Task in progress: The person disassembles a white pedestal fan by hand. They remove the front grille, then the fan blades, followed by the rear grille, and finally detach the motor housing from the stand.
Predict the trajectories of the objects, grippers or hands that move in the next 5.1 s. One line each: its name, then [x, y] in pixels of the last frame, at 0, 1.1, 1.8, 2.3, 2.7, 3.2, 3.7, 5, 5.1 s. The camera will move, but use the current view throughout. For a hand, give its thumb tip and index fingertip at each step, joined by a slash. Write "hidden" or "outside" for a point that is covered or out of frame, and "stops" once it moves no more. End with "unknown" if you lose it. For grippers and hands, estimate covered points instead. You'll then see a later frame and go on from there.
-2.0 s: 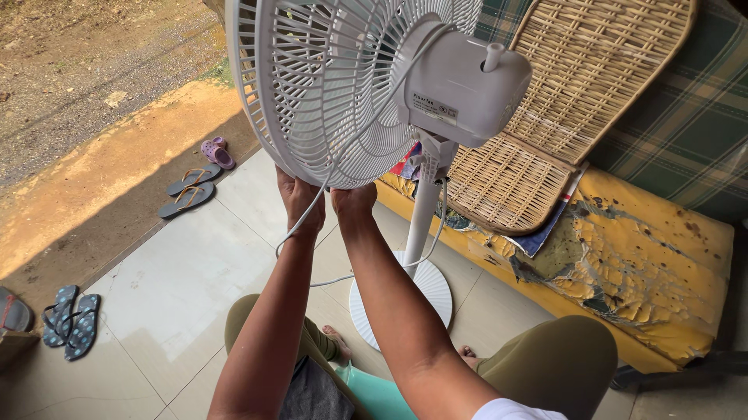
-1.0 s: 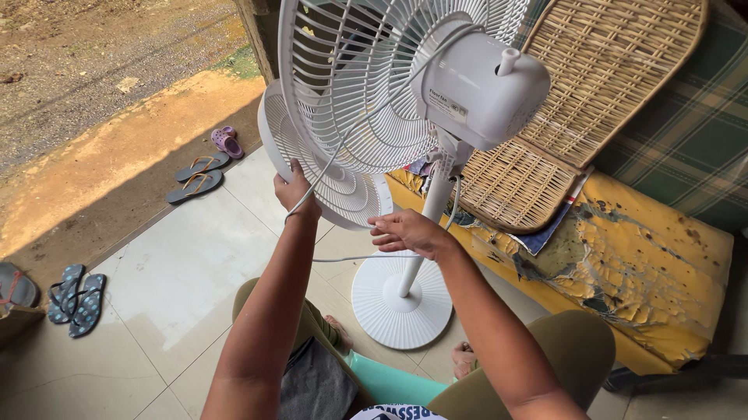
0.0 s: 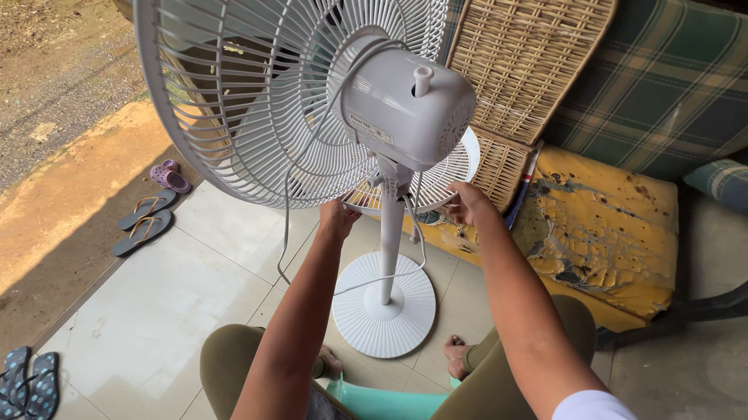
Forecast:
white pedestal fan: [374, 134] [361, 151] [336, 123] [323, 137] [336, 148] [348, 153] [348, 151] [327, 133] [327, 129]
round white front grille: [403, 169] [477, 180] [470, 179] stops
translucent gray fan blades: [286, 99] [302, 96] [243, 104] [240, 150] [262, 162] [263, 127] [277, 148] [344, 155] [345, 156]
small dark gray blade cap: hidden hidden hidden [218, 150] [245, 162] [253, 130] [272, 154] [353, 161] [354, 162]
left hand: [340, 188]/[346, 184] [411, 235]/[402, 225] [395, 198]/[391, 202] [381, 192]/[360, 192] [451, 327]/[440, 286] [373, 217]/[360, 184] [404, 183]/[384, 159] [341, 172]/[333, 157] [338, 169]/[330, 155]
right hand: [447, 186]/[445, 195] [485, 217]/[481, 219] [436, 181]/[424, 163] [356, 179]/[366, 136] [374, 169]/[369, 148] [385, 189]/[407, 137] [403, 186]/[406, 143] [426, 143]/[439, 133] [426, 136]/[436, 129]

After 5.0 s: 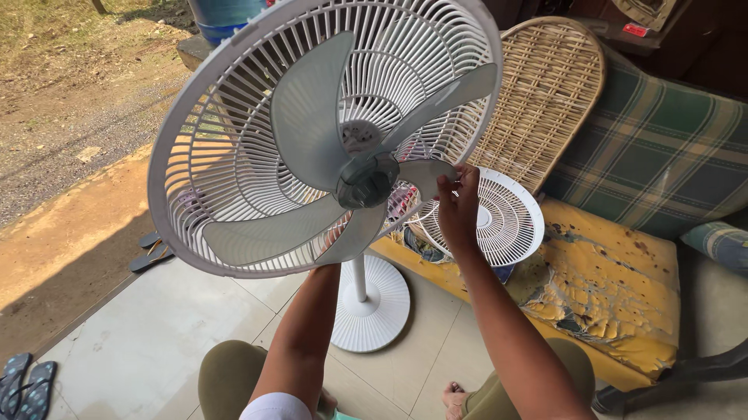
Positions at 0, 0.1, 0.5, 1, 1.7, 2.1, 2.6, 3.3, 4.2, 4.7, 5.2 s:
white pedestal fan: [351, 163] [351, 160] [350, 154] [350, 155] [342, 148] [347, 141] stops
translucent gray fan blades: [366, 181] [366, 182] [365, 173] [364, 174] [367, 155] [372, 149] [367, 148] [369, 146] [373, 136] stops
small dark gray blade cap: [372, 189] [372, 190] [371, 180] [369, 181] [372, 163] [376, 160] [373, 156] [379, 152] [383, 145] stops
left hand: [360, 200]/[353, 186] [357, 196]/[351, 184] [348, 192]/[345, 181] [346, 226]/[347, 215] [348, 160]/[301, 123] [338, 133]/[345, 124] [329, 135]/[337, 130] [338, 130]/[336, 129] [334, 129]/[344, 124] [338, 127]/[346, 118] [340, 123]/[346, 114]
right hand: [439, 176]/[451, 169] [439, 170]/[448, 165] [429, 171]/[432, 171] [417, 179]/[428, 175] [345, 172]/[385, 163] [363, 161]/[382, 155] [357, 169]/[377, 151] [370, 140]/[392, 149] [371, 143]/[390, 153] [367, 151]/[385, 143] [393, 142]/[397, 150]

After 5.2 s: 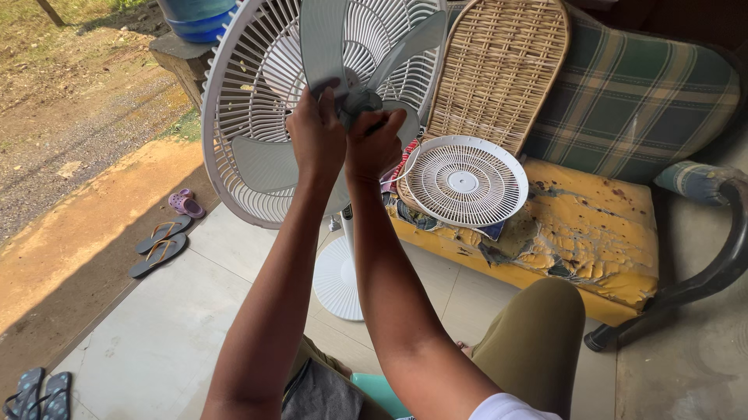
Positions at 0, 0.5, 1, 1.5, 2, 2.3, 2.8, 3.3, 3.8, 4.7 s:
translucent gray fan blades: [356, 104] [362, 117] [368, 105] [357, 114] [356, 113] [356, 116] stops
small dark gray blade cap: [365, 112] [367, 128] [377, 115] [362, 123] [360, 124] [365, 124] [363, 125] [362, 128] [364, 130] [366, 139]
left hand: [327, 92]/[332, 84] [335, 95]/[340, 90] [338, 96]/[343, 87] [322, 96]/[328, 90] [322, 99]/[328, 94] [321, 99]/[327, 94] [321, 100]/[326, 93] [322, 102]/[327, 96] stops
right hand: [378, 110]/[382, 118] [354, 133]/[374, 115] [385, 106]/[389, 115] [350, 152]/[361, 127] [355, 146]/[364, 121] [369, 135]/[384, 134] [356, 141]/[380, 133] [355, 152]/[361, 117] [380, 118]/[368, 158] [373, 130]/[369, 146]

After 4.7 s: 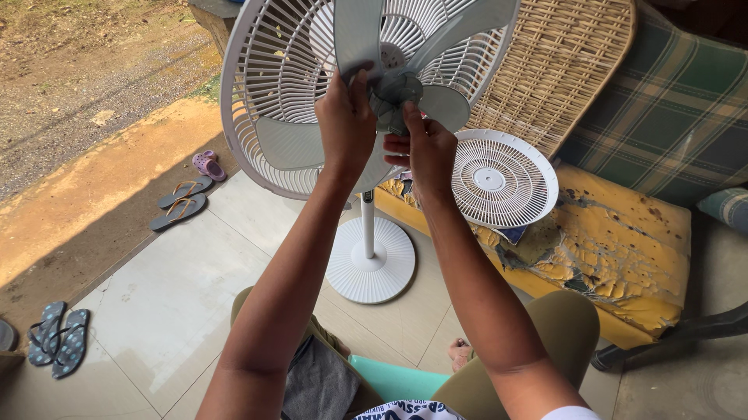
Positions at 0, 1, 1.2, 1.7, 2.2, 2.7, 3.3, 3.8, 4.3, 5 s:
translucent gray fan blades: [395, 96] [392, 111] [391, 110] [411, 127] [522, 203] [527, 206] [505, 192] [489, 177] stops
small dark gray blade cap: [400, 118] [445, 180] [438, 179] [416, 189] [524, 251] [563, 270] [517, 234] [483, 219] [489, 217] [501, 212]
left hand: [362, 74]/[366, 69] [352, 91]/[358, 81] [353, 91]/[360, 80] [374, 118]/[379, 110] [506, 199]/[510, 189] [512, 228]/[539, 203] [479, 216]/[506, 196] [465, 227]/[474, 198] [466, 226]/[473, 203] [472, 209]/[475, 189]
right hand: [409, 109]/[402, 125] [464, 168]/[444, 165] [436, 146]/[434, 161] [412, 142]/[412, 155] [524, 216]/[518, 222] [572, 247]/[551, 230] [507, 232]/[513, 224] [475, 221]/[478, 214] [494, 223]/[505, 212] [509, 164]/[510, 163]

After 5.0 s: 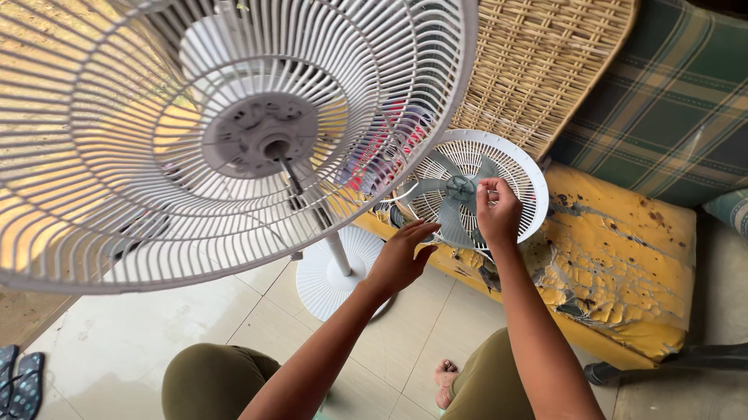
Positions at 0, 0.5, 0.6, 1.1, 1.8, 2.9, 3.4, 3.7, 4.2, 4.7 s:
white pedestal fan: [263, 140] [263, 140] [263, 140] [268, 140] [296, 125] [301, 139] [305, 158] [310, 160] [305, 161] [318, 160]
white grille retaining nut: [273, 146] [273, 146] [273, 146] [273, 146] [273, 146] [286, 153] [315, 152] [324, 159] [323, 150] [334, 150]
left hand: [434, 250]/[438, 225] [211, 273]/[208, 260] [146, 282]/[111, 278] [141, 236]/[49, 212] [205, 218]/[209, 199] [271, 173]/[264, 154] [312, 211]/[300, 178] [318, 210]/[307, 166] [269, 179]/[199, 87] [293, 139]/[304, 92]
right hand: [480, 187]/[482, 185] [310, 201]/[328, 184] [299, 195]/[326, 184] [403, 144]/[411, 149] [353, 210]/[356, 209] [285, 166]/[305, 122] [302, 154]/[343, 129] [317, 163]/[349, 152] [312, 176]/[333, 150] [324, 167]/[342, 130]

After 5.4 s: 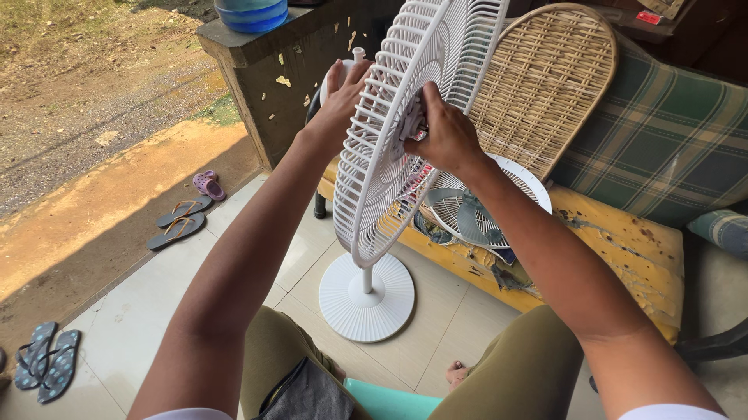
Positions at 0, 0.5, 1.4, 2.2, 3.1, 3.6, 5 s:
left hand: [376, 120]/[392, 86] [375, 114]/[388, 82] [375, 113]/[387, 83] [373, 115]/[386, 83] [375, 113]/[388, 76] stops
right hand: [405, 143]/[422, 100] [411, 134]/[417, 112] [402, 134]/[417, 122] [408, 139]/[421, 106] [437, 92]/[433, 91] [459, 87]/[448, 84] [465, 93]/[454, 87]

